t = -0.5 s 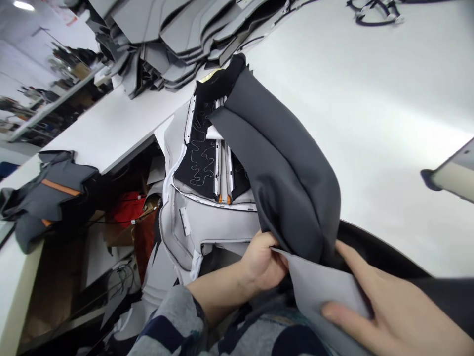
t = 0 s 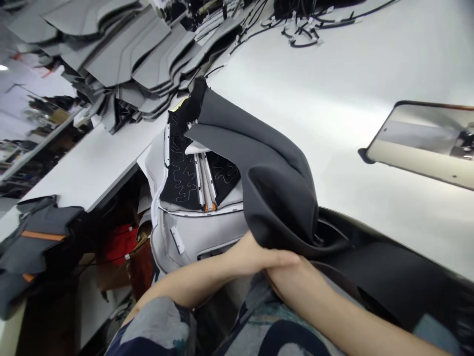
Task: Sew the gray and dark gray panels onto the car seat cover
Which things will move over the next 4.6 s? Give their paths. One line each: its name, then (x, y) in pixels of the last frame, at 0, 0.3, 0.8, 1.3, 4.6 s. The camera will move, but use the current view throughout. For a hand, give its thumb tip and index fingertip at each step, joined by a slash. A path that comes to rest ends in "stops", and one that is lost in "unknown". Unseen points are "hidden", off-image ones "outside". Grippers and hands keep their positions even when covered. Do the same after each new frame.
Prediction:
black and gray car seat cover: (238, 208) (241, 209) (235, 211) (237, 207) (245, 137)
left hand: (300, 263)/(299, 234) (299, 237)/(303, 223) (271, 239)/(288, 239) (260, 229)/(281, 231) (233, 125)/(229, 130)

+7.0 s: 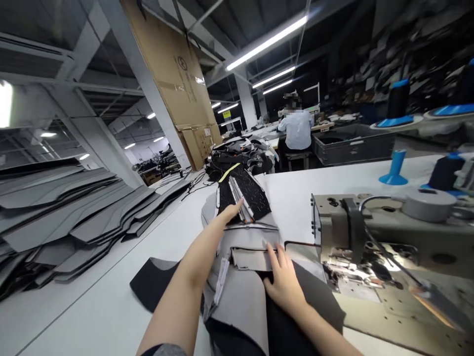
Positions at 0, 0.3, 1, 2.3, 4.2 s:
left hand: (241, 200)/(237, 210) (238, 206)/(237, 212) (260, 201)/(255, 208) (245, 288)/(239, 286) unknown
right hand: (271, 272)/(264, 241) (274, 279)/(267, 244) (269, 269)/(266, 247) (274, 278)/(266, 255) outside

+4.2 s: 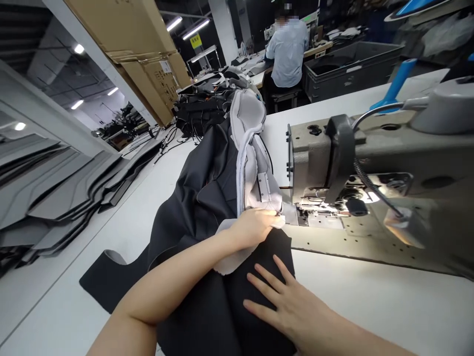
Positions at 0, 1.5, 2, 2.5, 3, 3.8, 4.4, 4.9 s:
black and gray car seat cover: (222, 213) (236, 216) (235, 219) stops
right hand: outside/(245, 308) (328, 262)/(308, 246) (329, 253)/(309, 240) (329, 248)/(310, 238) (330, 245)/(311, 236) (315, 240)/(304, 222) (333, 260)/(310, 257) (338, 259)/(315, 254)

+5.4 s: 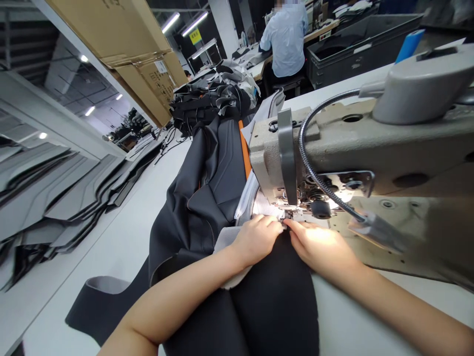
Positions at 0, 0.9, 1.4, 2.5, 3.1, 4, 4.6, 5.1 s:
black and gray car seat cover: (216, 222) (215, 221) (215, 220) (219, 220) (219, 221) (220, 221) (221, 221) (219, 211)
left hand: (277, 229)/(279, 230) (279, 233)/(277, 233) (277, 231)/(276, 234) (284, 222)/(286, 224) (288, 236)/(287, 227) (289, 239)/(289, 226) (293, 235)/(289, 229) (277, 251)/(289, 230)
right hand: (296, 233)/(288, 223) (291, 227)/(293, 235) (307, 279)/(281, 269) (315, 255)/(293, 247) (314, 254)/(291, 243) (313, 259)/(292, 248) (319, 254)/(295, 247) (285, 313)/(259, 303)

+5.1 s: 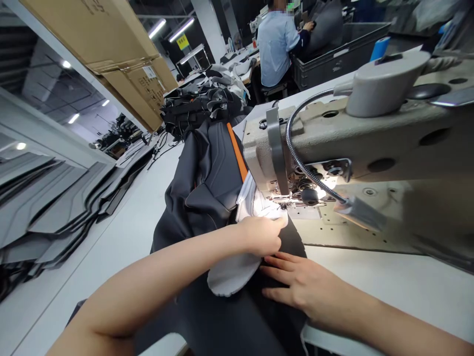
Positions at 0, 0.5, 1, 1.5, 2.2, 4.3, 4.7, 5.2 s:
black and gray car seat cover: (216, 210) (216, 204) (215, 196) (216, 194) (213, 194) (197, 231) (206, 230) (205, 221)
left hand: (274, 243)/(284, 223) (272, 246)/(283, 212) (274, 251)/(283, 214) (275, 253)/(283, 221) (283, 236)/(284, 230) (297, 248)/(298, 245) (274, 236)/(278, 235) (280, 220)/(281, 219)
right hand: (285, 301)/(260, 294) (273, 317)/(258, 296) (239, 320)/(230, 264) (264, 291)/(253, 269) (278, 253)/(267, 248) unknown

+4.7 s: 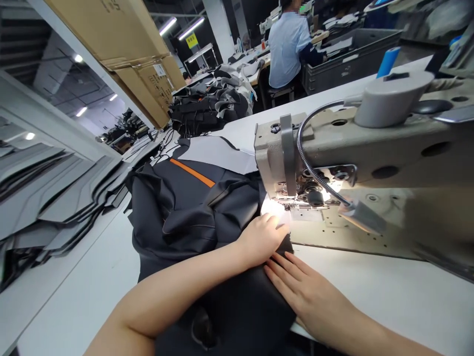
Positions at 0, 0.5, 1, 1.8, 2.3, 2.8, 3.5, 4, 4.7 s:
black and gray car seat cover: (211, 225) (211, 217) (212, 213) (212, 213) (207, 221) (199, 216) (199, 216) (201, 224) (208, 214)
left hand: (277, 235)/(280, 235) (283, 220)/(284, 219) (284, 218)/(286, 219) (284, 215)/(285, 218) (286, 279)/(271, 240) (275, 239)/(266, 242) (269, 232)/(263, 237) (281, 250)/(270, 255) (276, 209)/(277, 207)
right hand: (280, 298)/(264, 270) (295, 266)/(277, 250) (295, 257)/(278, 240) (297, 253)/(275, 235) (279, 243)/(271, 231) (295, 215)/(284, 217) (287, 216)/(283, 216) (283, 222)/(282, 227) (294, 244)/(279, 225)

